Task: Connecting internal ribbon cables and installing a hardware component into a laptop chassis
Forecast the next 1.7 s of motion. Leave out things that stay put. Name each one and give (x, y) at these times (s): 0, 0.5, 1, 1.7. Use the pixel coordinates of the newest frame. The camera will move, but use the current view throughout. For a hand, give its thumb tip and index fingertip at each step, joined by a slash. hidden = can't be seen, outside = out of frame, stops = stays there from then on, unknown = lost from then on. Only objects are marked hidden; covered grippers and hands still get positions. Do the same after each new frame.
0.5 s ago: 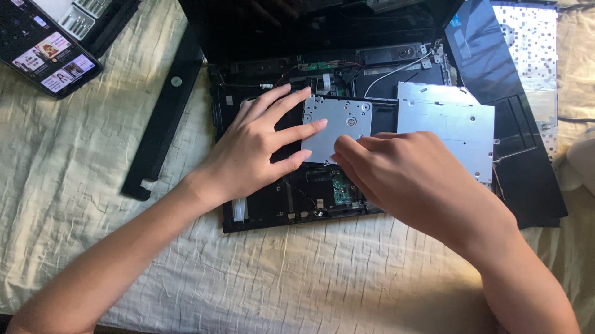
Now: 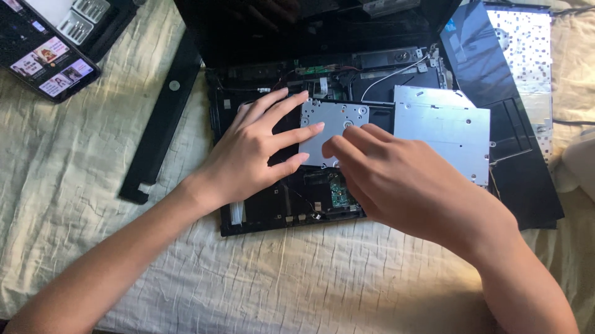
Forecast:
right hand: (352, 171)/(337, 150) (357, 164)/(344, 149) (452, 65)/(455, 37) (440, 59)/(442, 36)

